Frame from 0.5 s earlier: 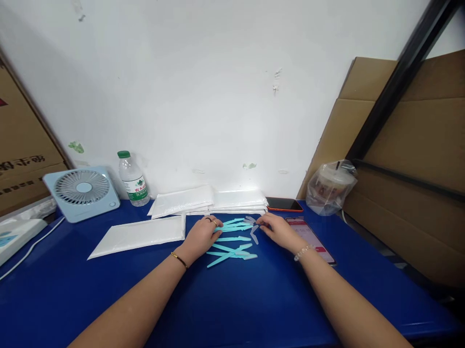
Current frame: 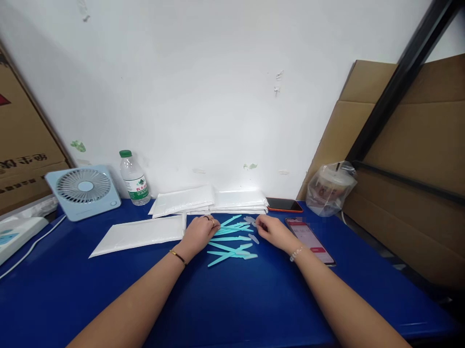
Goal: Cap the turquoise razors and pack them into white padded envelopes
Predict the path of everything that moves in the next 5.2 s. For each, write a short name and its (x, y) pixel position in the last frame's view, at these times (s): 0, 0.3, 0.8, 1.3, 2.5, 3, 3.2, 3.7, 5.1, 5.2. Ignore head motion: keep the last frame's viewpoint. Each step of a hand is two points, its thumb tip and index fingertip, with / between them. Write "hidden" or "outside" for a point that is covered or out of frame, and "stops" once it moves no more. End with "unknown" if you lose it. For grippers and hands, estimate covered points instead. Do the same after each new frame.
left hand: (220, 226)/(219, 232) (217, 225)/(217, 230) (217, 224)/(217, 230) (221, 233)/(220, 235) (220, 231)/(219, 232) (214, 223)/(215, 225) (215, 221)/(216, 221) (217, 221)/(216, 226) (221, 224)/(222, 226) (220, 224)/(222, 225)
right hand: (260, 228)/(258, 230) (260, 225)/(258, 228) (260, 224)/(259, 227) (257, 228)/(254, 230) (249, 228)/(249, 228) (257, 218)/(254, 217) stops

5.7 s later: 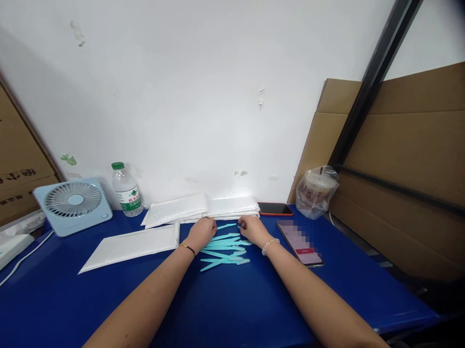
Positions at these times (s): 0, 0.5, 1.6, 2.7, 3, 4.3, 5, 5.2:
left hand: (216, 228)/(216, 230) (211, 228)/(211, 230) (213, 230)/(214, 228) (216, 231)/(218, 228) (222, 240)/(219, 239) (219, 230)/(218, 241) (224, 238)/(218, 249) (218, 236)/(217, 239)
right hand: (243, 229)/(238, 226) (244, 232)/(243, 232) (250, 219)/(247, 219) (249, 223)/(248, 226) (248, 222)/(247, 224) (248, 220)/(244, 219) (240, 235)/(235, 236) (249, 233)/(243, 233)

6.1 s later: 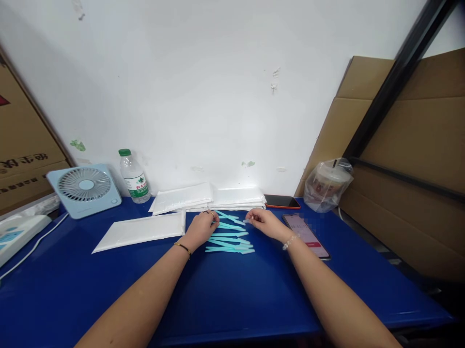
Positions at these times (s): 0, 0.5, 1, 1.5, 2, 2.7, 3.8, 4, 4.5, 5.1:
white padded envelope: (142, 230) (142, 230) (142, 230) (142, 230) (142, 230) (142, 230) (142, 230) (142, 230) (142, 229) (191, 234)
bunch of turquoise razors: (230, 235) (230, 235) (230, 235) (230, 235) (230, 235) (235, 238) (236, 228) (245, 234) (245, 223) (253, 220)
left hand: (218, 224)/(219, 222) (219, 224)/(219, 224) (220, 223)/(219, 224) (221, 223)/(220, 224) (229, 226)/(228, 216) (224, 244)/(227, 235) (252, 245)/(244, 241) (257, 264)/(248, 254) (157, 246)/(162, 213) (208, 242)/(215, 223)
right hand: (250, 221)/(248, 221) (246, 221)/(245, 218) (247, 218)/(246, 216) (245, 219)/(244, 217) (240, 227)/(242, 225) (246, 249)/(237, 230) (234, 234)/(229, 201) (233, 232)/(227, 239) (235, 218)/(233, 219) (248, 206)/(244, 219)

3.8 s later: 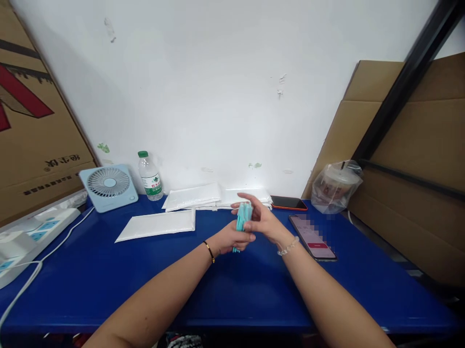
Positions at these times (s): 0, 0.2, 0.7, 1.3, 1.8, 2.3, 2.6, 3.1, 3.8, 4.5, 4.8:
white padded envelope: (158, 224) (158, 224) (158, 223) (201, 228) (223, 221) (216, 225) (210, 215) (218, 216) (232, 194) (242, 194) (248, 192)
bunch of turquoise razors: (243, 222) (251, 228) (251, 219) (259, 217) (268, 206) (229, 184) hidden hidden hidden hidden hidden
left hand: (258, 240)/(250, 237) (262, 257)/(254, 248) (170, 239)/(175, 209) (216, 237)/(223, 219) (230, 233)/(236, 214) (236, 229)/(226, 189) (227, 216)/(217, 186) (219, 217)/(223, 199) (208, 194)/(212, 190) (189, 201)/(190, 200) (183, 197)/(181, 197)
right hand: (241, 228)/(236, 198) (240, 227)/(234, 233) (242, 215)/(240, 216) (255, 204)/(250, 216) (260, 197)/(256, 206) (214, 193)/(217, 195) (211, 189)/(209, 181) (218, 183)/(219, 183) (252, 168)/(256, 176) (258, 185)/(262, 176) (248, 203)/(247, 193)

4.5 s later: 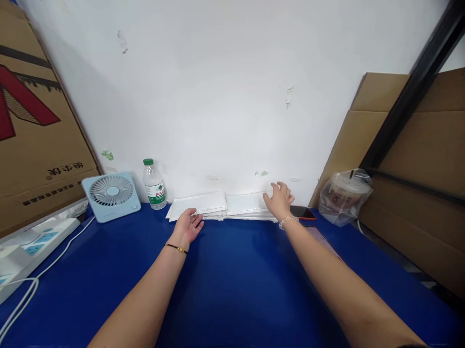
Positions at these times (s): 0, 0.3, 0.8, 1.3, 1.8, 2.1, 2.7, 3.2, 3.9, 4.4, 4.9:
white padded envelope: (251, 203) (260, 203) stops
white padded envelope: (198, 204) (194, 207) (232, 207) (245, 203) (250, 193) (215, 182) (191, 235) (206, 186) (218, 207) (216, 206) (172, 222)
bunch of turquoise razors: hidden hidden hidden hidden (256, 242) (254, 226) (244, 240) (246, 246) (251, 246) stops
left hand: (196, 211)/(196, 210) (190, 207)/(187, 207) (219, 208)/(210, 205) (248, 196)/(244, 189) (251, 184)/(245, 178) (219, 174)/(214, 169) (209, 239)/(209, 221) (215, 180)/(212, 172) (211, 193)/(207, 191) (208, 191)/(208, 189) (172, 202)/(168, 196)
right hand: (266, 194)/(270, 185) (258, 213)/(256, 202) (254, 219)/(251, 210) (255, 221)/(245, 221) (248, 227)/(251, 233) (261, 214)/(263, 229) (251, 227)/(255, 230) (252, 228)/(255, 236) (253, 226)/(249, 217) (253, 227)/(251, 222) (261, 231)/(259, 229)

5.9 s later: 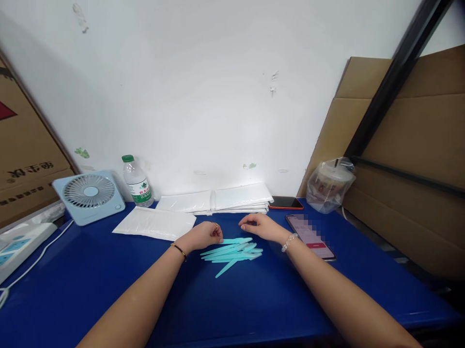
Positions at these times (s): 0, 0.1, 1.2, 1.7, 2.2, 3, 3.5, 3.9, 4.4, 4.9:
left hand: (223, 241)/(221, 242) (223, 240)/(221, 242) (218, 226)/(220, 222) (223, 234)/(221, 235) (225, 247)/(223, 244) (223, 233)/(222, 230) (228, 239)/(223, 244) (219, 230)/(220, 227) (231, 250)/(229, 251) (220, 230)/(220, 228)
right hand: (242, 228)/(239, 227) (241, 228)/(238, 229) (247, 227)/(247, 224) (245, 235)/(248, 234) (241, 242)/(241, 239) (244, 239)/(245, 235) (246, 238)/(247, 237) (251, 234)/(252, 234) (249, 247)/(252, 245) (250, 232)/(249, 231)

